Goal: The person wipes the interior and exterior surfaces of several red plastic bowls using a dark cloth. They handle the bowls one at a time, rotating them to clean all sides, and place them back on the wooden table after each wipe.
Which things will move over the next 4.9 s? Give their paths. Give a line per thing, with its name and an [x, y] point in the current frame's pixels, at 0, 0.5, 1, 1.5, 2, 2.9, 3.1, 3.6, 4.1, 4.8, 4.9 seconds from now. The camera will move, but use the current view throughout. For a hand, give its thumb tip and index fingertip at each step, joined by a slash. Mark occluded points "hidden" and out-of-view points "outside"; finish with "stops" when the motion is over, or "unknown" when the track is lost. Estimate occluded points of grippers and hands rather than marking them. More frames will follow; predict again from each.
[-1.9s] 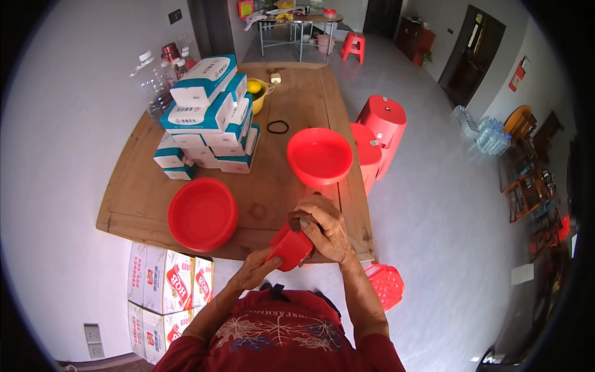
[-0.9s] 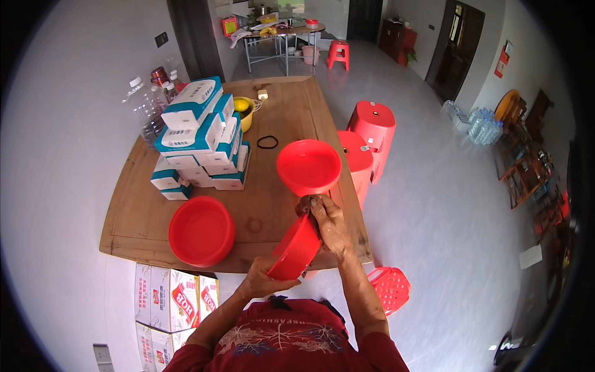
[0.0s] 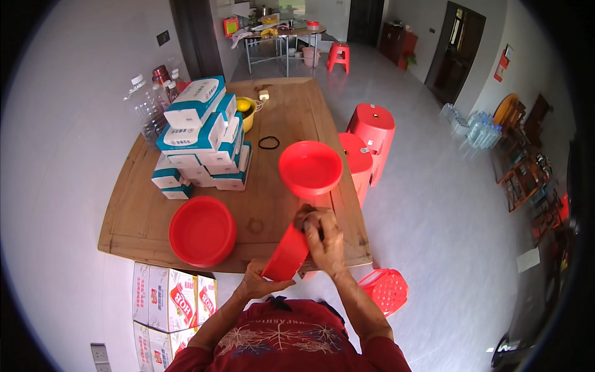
red plastic bowl: [288, 251] [288, 257] [316, 245] [292, 253] [285, 219] [282, 214] [297, 221] [287, 208] [304, 236] [285, 209] [290, 211]
dark brown cloth: [306, 218] [313, 219] [283, 262] [323, 215] [283, 237] [291, 233] [258, 241] [273, 229] [325, 196] [324, 234] [331, 223]
left hand: [293, 285]/[289, 276] [285, 293]/[279, 284] [291, 298]/[299, 263] [283, 288]/[280, 264] [265, 246]/[269, 225] [261, 225]/[275, 212] [272, 239]/[285, 229] [251, 228]/[281, 215] [283, 249]/[291, 262] [254, 216]/[279, 202] [267, 218]/[291, 205]
right hand: [308, 225]/[309, 216] [315, 224]/[310, 209] [286, 274]/[279, 263] [330, 212]/[321, 205] [287, 251]/[283, 237] [288, 253]/[286, 237] [268, 259]/[258, 244] [276, 255]/[275, 239] [336, 201]/[326, 197] [308, 240]/[325, 212] [321, 228]/[332, 210]

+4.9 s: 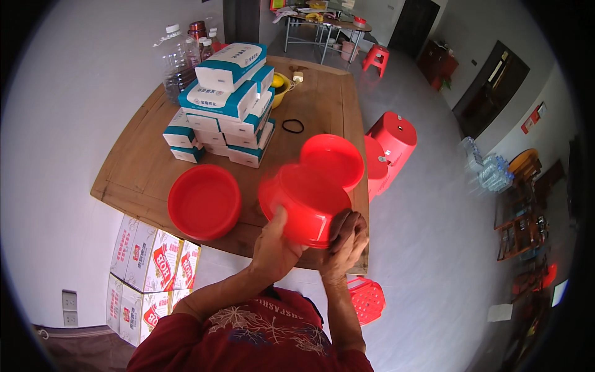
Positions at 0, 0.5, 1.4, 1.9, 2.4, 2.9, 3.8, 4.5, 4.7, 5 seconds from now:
red plastic bowl: [305, 205] [319, 223] [299, 233] [303, 233] [309, 232] [306, 233] [312, 238] [312, 234] [309, 235] [327, 243]
dark brown cloth: [342, 228] [344, 247] [310, 228] [297, 216] [285, 221] [285, 257] [280, 215] [295, 256] [314, 231] [299, 250]
left hand: [281, 207]/[308, 199] [296, 249]/[276, 202] [274, 229]/[275, 204] [272, 223]/[276, 205] [276, 221]/[283, 206] [279, 224]/[283, 204] [269, 227]/[281, 211] [287, 238]/[289, 211] [286, 235]/[290, 209] [297, 241]/[304, 215]
right hand: [330, 230]/[347, 215] [357, 223]/[362, 217] [304, 248]/[317, 225] [297, 232]/[304, 208] [287, 235]/[289, 215] [288, 258]/[289, 252] [276, 237]/[280, 215] [307, 254]/[307, 238] [317, 245]/[322, 231] [295, 253]/[297, 242]

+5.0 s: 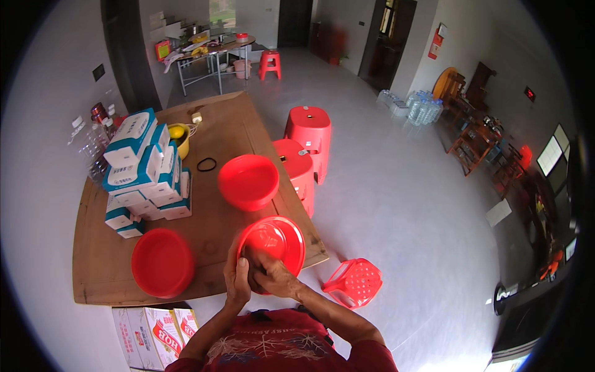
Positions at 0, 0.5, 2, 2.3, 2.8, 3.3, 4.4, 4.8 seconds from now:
red plastic bowl: [271, 249] [266, 251] [261, 252] [258, 265] [246, 253] [161, 249] [159, 263] [159, 263]
dark brown cloth: [255, 267] [264, 279] [254, 287] [266, 241] [234, 282] [277, 253] [293, 235] [291, 237]
left hand: [244, 259]/[241, 236] [233, 254]/[236, 234] [237, 265]/[232, 241] [221, 271]/[225, 249] [206, 270]/[207, 247] [137, 273]/[128, 258] [135, 270]/[110, 265] [239, 213]/[235, 199]
right hand: [253, 271]/[249, 261] [275, 287]/[265, 276] [251, 284]/[249, 281] [273, 248]/[266, 238] [244, 290]/[228, 280] [286, 259]/[273, 245] [297, 245]/[295, 229] [294, 247]/[293, 230]

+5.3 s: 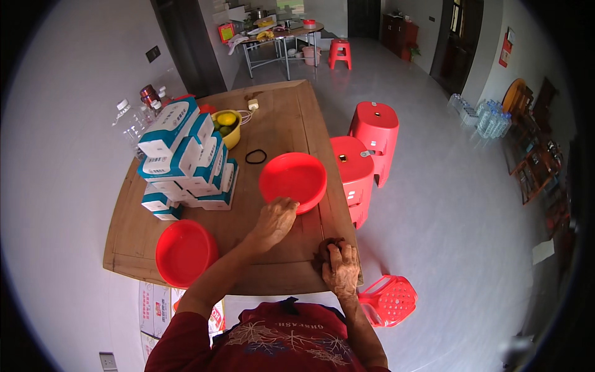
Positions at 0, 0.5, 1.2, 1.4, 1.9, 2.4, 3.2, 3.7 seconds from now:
red plastic bowl: [293, 181] [271, 179] [275, 253] [285, 254] [289, 257] [282, 260] [284, 259] [287, 263]
dark brown cloth: [328, 250] [327, 250] [312, 250] [297, 267] [297, 264] [283, 253] [288, 260] [281, 285]
left hand: [293, 210]/[293, 207] [276, 202]/[273, 200] [273, 296]/[283, 286] [276, 300]/[283, 287] [263, 261]/[257, 237] [257, 266]/[254, 245] stops
right hand: [328, 263]/[331, 246] [329, 262]/[331, 245] [319, 261]/[315, 253] [300, 278]/[296, 268] [299, 272]/[296, 260] [294, 251]/[292, 231] [300, 263]/[303, 248] [279, 296]/[276, 280]

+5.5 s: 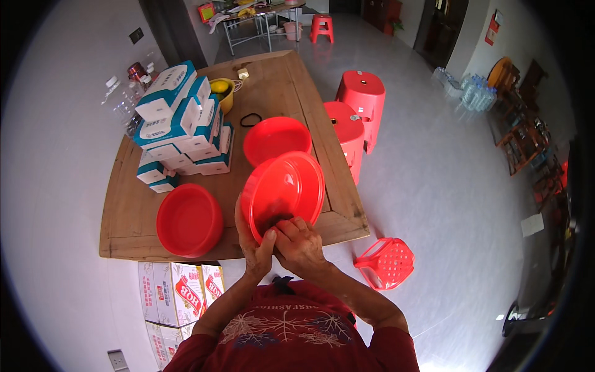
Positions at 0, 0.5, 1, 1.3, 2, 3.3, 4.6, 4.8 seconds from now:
red plastic bowl: [283, 196] [281, 199] [294, 224] [300, 218] [289, 204] [310, 196] [285, 211] [285, 215]
dark brown cloth: [275, 224] [281, 226] [305, 183] [291, 180] [273, 240] [322, 207] [291, 201] [277, 215]
left hand: [273, 233]/[241, 198] [278, 236]/[244, 202] [269, 224]/[266, 201] [271, 221]/[270, 195] [253, 213]/[261, 198] [315, 242]/[315, 221] [288, 245]/[291, 219] [271, 242]/[277, 221]
right hand: [277, 242]/[277, 235] [280, 246]/[281, 240] [309, 208]/[304, 193] [300, 199]/[294, 180] [287, 252]/[284, 247] [304, 241]/[316, 224] [286, 229]/[290, 216] [276, 237]/[278, 222]

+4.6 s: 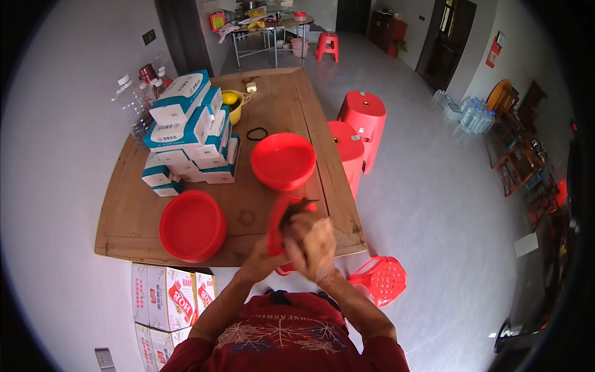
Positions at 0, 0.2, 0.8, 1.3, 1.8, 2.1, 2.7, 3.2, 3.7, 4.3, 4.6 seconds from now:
red plastic bowl: [288, 223] [288, 226] [286, 225] [292, 231] [298, 248] [295, 252] [287, 254] [280, 260] [271, 221] [291, 225] [292, 212]
dark brown cloth: [296, 213] [281, 225] [283, 234] [286, 212] [306, 207] [311, 213] [301, 214] [271, 227] [322, 204] [317, 188] [256, 231]
left hand: [289, 255]/[293, 230] [273, 252]/[280, 232] [272, 242]/[281, 230] [294, 259]/[293, 237] [297, 285]/[297, 272] [289, 292]/[291, 275] [290, 288]/[288, 273] [284, 288]/[277, 241] [247, 245]/[256, 216] [268, 237]/[281, 220] [270, 236]/[275, 217]
right hand: [290, 239]/[294, 227] [279, 247]/[283, 232] [275, 253]/[278, 238] [286, 239]/[285, 228] [308, 215]/[303, 206] [307, 219]/[302, 215] [303, 223]/[301, 213] [283, 225]/[278, 210] [321, 213]/[318, 201] [313, 200]/[313, 185] [268, 253]/[264, 240]

